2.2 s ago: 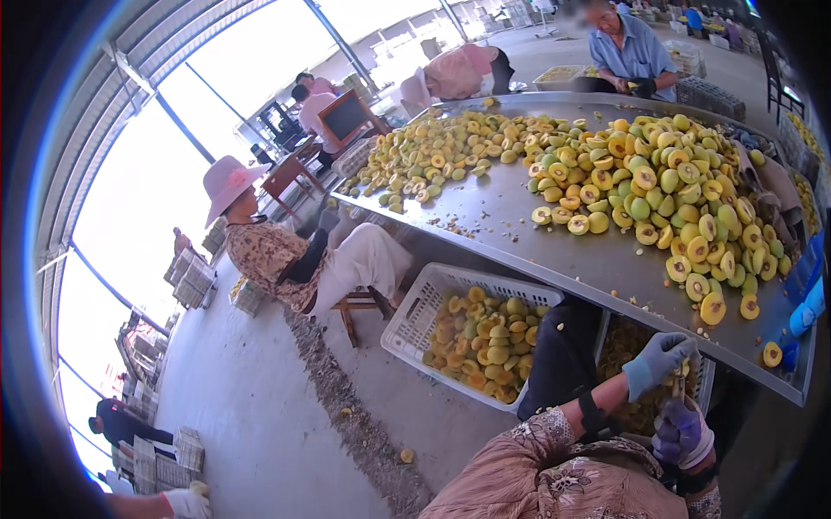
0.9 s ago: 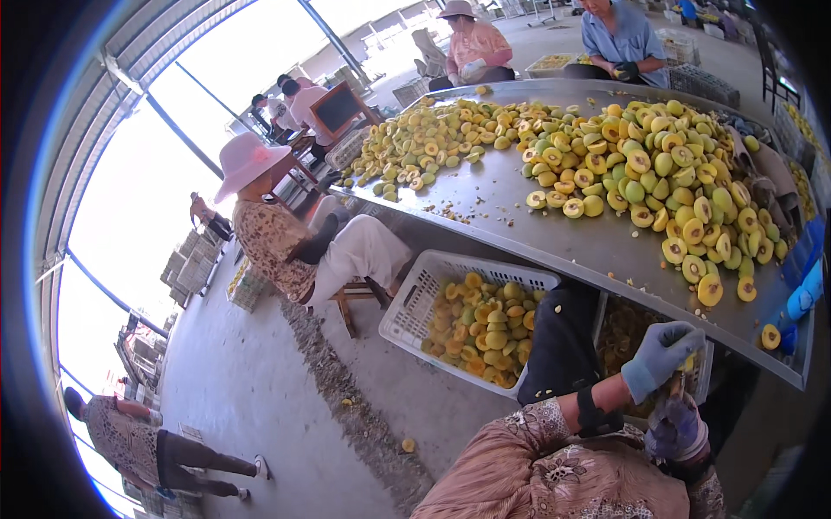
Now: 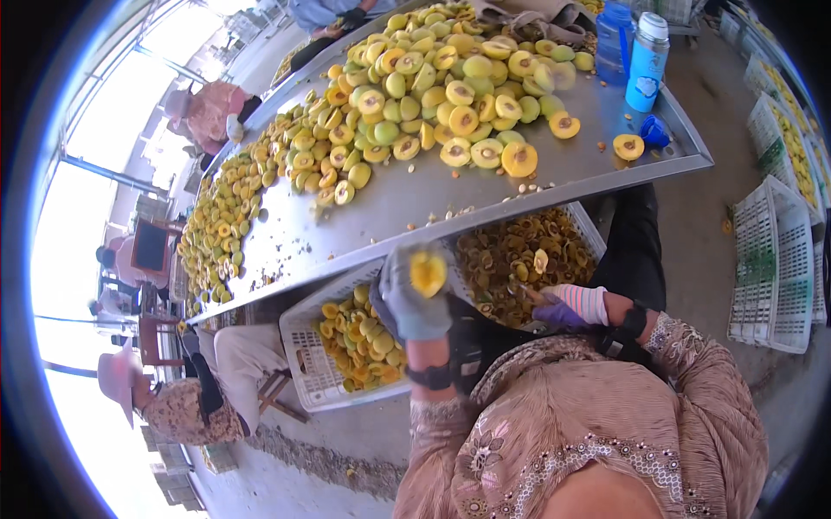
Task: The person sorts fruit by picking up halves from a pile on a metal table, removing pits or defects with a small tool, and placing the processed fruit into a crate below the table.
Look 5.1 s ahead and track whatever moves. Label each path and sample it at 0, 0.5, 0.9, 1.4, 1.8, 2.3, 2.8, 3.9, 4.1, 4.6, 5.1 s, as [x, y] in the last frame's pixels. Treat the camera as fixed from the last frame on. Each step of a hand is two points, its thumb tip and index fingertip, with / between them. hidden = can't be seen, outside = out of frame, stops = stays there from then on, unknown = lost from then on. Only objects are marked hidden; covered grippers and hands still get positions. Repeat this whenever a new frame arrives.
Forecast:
small metal pitting tool: [530, 293] [555, 266] [574, 262] [543, 233] [524, 249] [524, 264] [530, 266] [532, 276] [547, 275] [555, 283] [554, 277]
yellow peach half: [519, 160] [519, 160] [543, 163] [470, 195] [498, 231] [516, 239] [520, 239] [463, 254] [371, 291] hidden hidden
yellow peach half: [456, 152] [456, 152] [456, 152] [456, 152] [456, 152] [456, 152] [456, 152] [456, 152] [456, 152] [456, 152] [471, 165]
left hand: [400, 254]/[410, 248] [468, 171]/[439, 142] [533, 177]/[533, 155] [441, 189]/[457, 175] [465, 217]/[484, 203] [484, 224]/[498, 222] [495, 219]/[512, 218] [424, 240]/[453, 234] [342, 279]/[357, 270] [438, 158]/[419, 143] [474, 176]/[460, 160]
right hand: [533, 311]/[540, 314] [554, 290]/[563, 298] [568, 275]/[572, 288] [549, 266]/[551, 280] [527, 273]/[528, 283] [523, 290]/[521, 296] [533, 288]/[543, 310] [539, 293]/[530, 283] [552, 291]/[557, 284] [558, 300]/[563, 292] [554, 294]/[564, 290]

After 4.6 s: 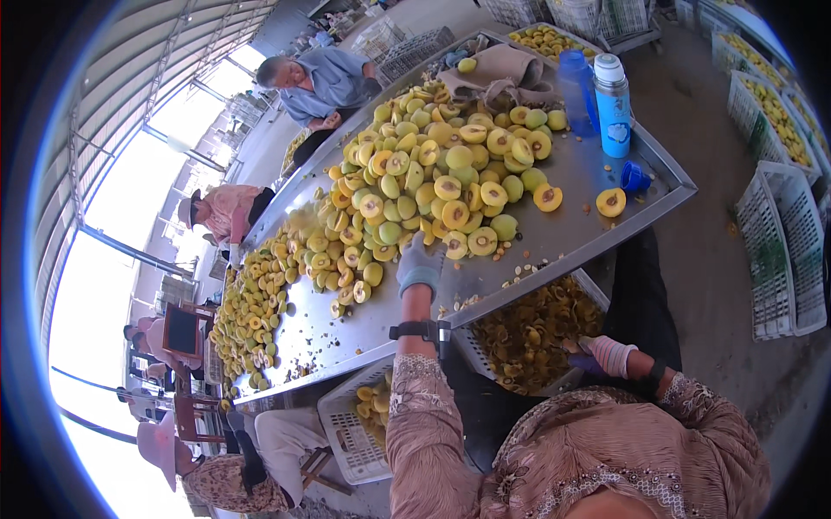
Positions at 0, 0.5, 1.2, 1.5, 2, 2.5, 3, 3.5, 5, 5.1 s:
small metal pitting tool: [569, 345] [567, 341] [509, 333] [503, 341] [517, 360] [518, 359] [552, 357] [567, 342] [530, 329] [529, 332]
yellow peach half: [454, 245] [470, 256] [463, 335] [477, 344] [498, 358] [500, 357] [417, 368] hidden hidden hidden
yellow-green peach half: [482, 241] [482, 241] [482, 241] [482, 241] [482, 241] [482, 241] [482, 241] [482, 241] [506, 319] [505, 322]
left hand: [442, 248]/[423, 234] [478, 260]/[463, 245] [432, 315]/[462, 298] [483, 323]/[456, 308] [480, 313]/[520, 328] [483, 322]/[516, 322] [386, 352]/[408, 343] [474, 241]/[455, 224] [493, 310]/[492, 306] [492, 314]/[491, 310]
right hand: [573, 361]/[578, 352] [568, 357]/[578, 350] [510, 359]/[516, 354] [504, 365]/[509, 361] [523, 379]/[534, 389] [523, 375]/[538, 386] [558, 373]/[564, 374] [568, 360]/[580, 363] [526, 349]/[530, 359] [528, 349]/[530, 363]

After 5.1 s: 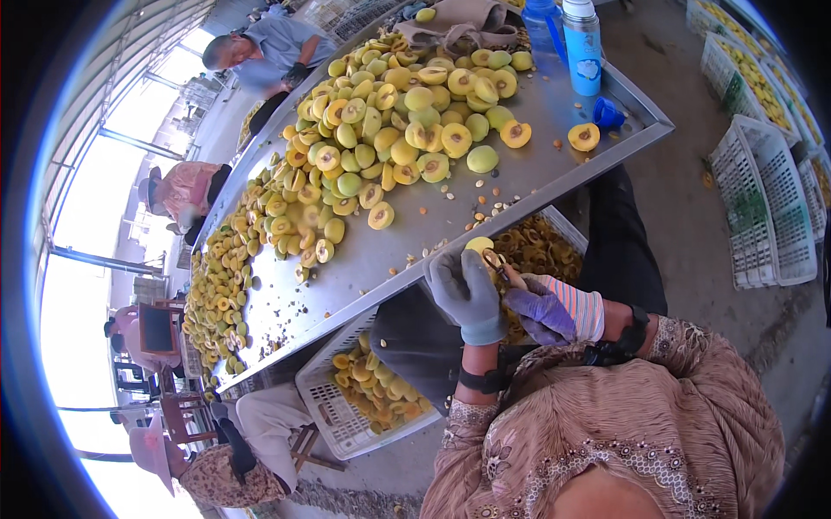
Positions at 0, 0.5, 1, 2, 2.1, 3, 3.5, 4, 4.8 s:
small metal pitting tool: [508, 271] [506, 282] [503, 285] [510, 280] [508, 283] [497, 300] [492, 306] [547, 297] [549, 273]
yellow-green peach half: [482, 257] [479, 270] [481, 271] [485, 269] [484, 272] [482, 285] [480, 284] hidden hidden
left hand: [465, 255]/[463, 251] [471, 265]/[466, 255] [466, 256]/[474, 246] [465, 253]/[478, 242] [469, 251]/[478, 242] [453, 263]/[486, 261] [439, 265]/[474, 261] [322, 329]/[318, 330] [535, 176]/[524, 175]
right hand: [508, 289]/[512, 307] [507, 309]/[505, 314] [504, 312]/[508, 321] [505, 301]/[519, 315] [507, 301]/[522, 316] [512, 318]/[531, 335] [511, 325]/[530, 336] [550, 311]/[552, 313] [553, 291]/[561, 300]

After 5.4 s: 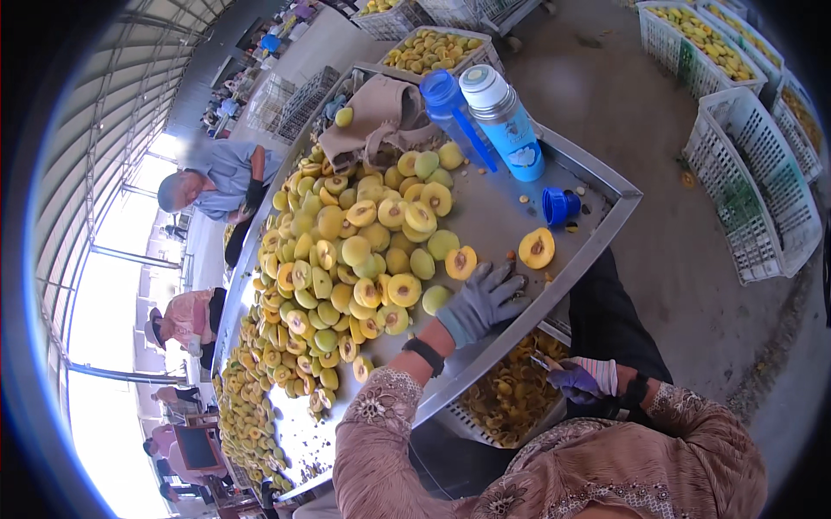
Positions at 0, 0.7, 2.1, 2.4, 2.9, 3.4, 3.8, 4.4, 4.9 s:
small metal pitting tool: [545, 361] [544, 351] [458, 444] [461, 448] [464, 451] [467, 447] [481, 443] [547, 374] hidden
orange-yellow peach half: [536, 248] [536, 248] [424, 446] [440, 440] [442, 458] [439, 452] [425, 448] [383, 499] hidden
left hand: [499, 310]/[524, 297] [491, 205]/[487, 178] [426, 429]/[420, 423] [413, 437]/[424, 424] [416, 442]/[450, 428] [409, 438]/[441, 425] [401, 435]/[423, 422] [363, 500]/[371, 489] [296, 476]/[288, 480]
right hand: [548, 376]/[558, 387] [549, 369]/[556, 380] [466, 465]/[471, 453] [464, 468]/[472, 460] [473, 464]/[494, 471] [473, 462]/[491, 466] [497, 452]/[508, 455] [554, 388]/[544, 376] [577, 373]/[568, 367]

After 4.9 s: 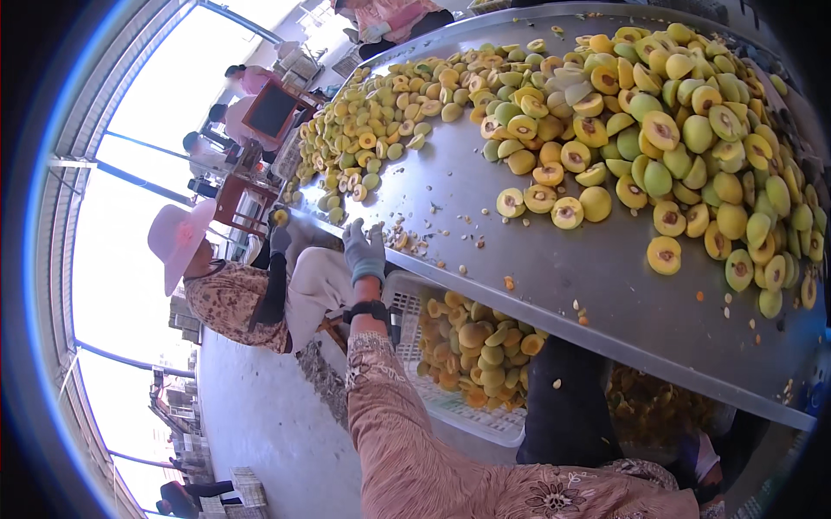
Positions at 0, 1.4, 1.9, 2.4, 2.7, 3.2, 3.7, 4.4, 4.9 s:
yellow peach half with pit: [566, 213] [566, 213] [566, 213] [566, 213] [566, 213] [607, 245] [589, 262] [638, 238] [643, 242]
left hand: [377, 227]/[359, 221] [460, 189]/[443, 191] [522, 254]/[507, 238] [555, 257]/[543, 243] [522, 225]/[503, 216] [555, 267]/[555, 245] [564, 275]/[558, 254] [617, 309]/[601, 283] [643, 285]/[631, 258]
right hand: [680, 446]/[680, 433] [679, 435]/[678, 418] [683, 439]/[686, 418] [690, 442]/[697, 417] [689, 446]/[695, 417] [695, 437]/[696, 427] [684, 437]/[685, 424] [692, 439]/[693, 428] [706, 432]/[698, 436]

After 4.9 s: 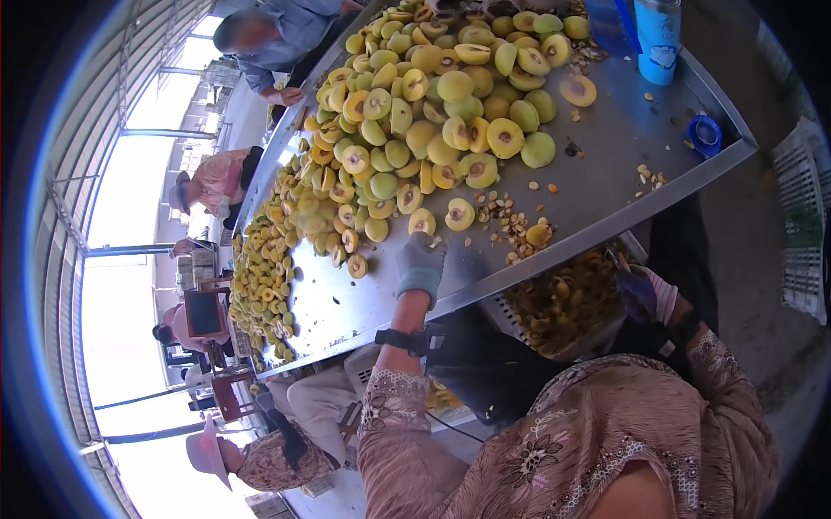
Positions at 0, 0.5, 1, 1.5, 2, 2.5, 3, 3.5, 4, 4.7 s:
yellow peach half with pit: [458, 214] [497, 202] hidden hidden hidden hidden hidden hidden hidden hidden
left hand: [449, 246]/[431, 237] [511, 217]/[480, 205] [451, 220]/[425, 203] [498, 204]/[493, 182] [534, 194]/[522, 168] [510, 253]/[531, 221] [600, 211]/[624, 199] [615, 105]/[616, 83] [578, 59]/[571, 46] [558, 68]/[565, 46]
right hand: [619, 282]/[620, 289] [623, 271]/[623, 287] [623, 270]/[625, 287] [622, 271]/[624, 284] [618, 271]/[620, 288] [617, 270]/[619, 284] [613, 268]/[616, 287] stops

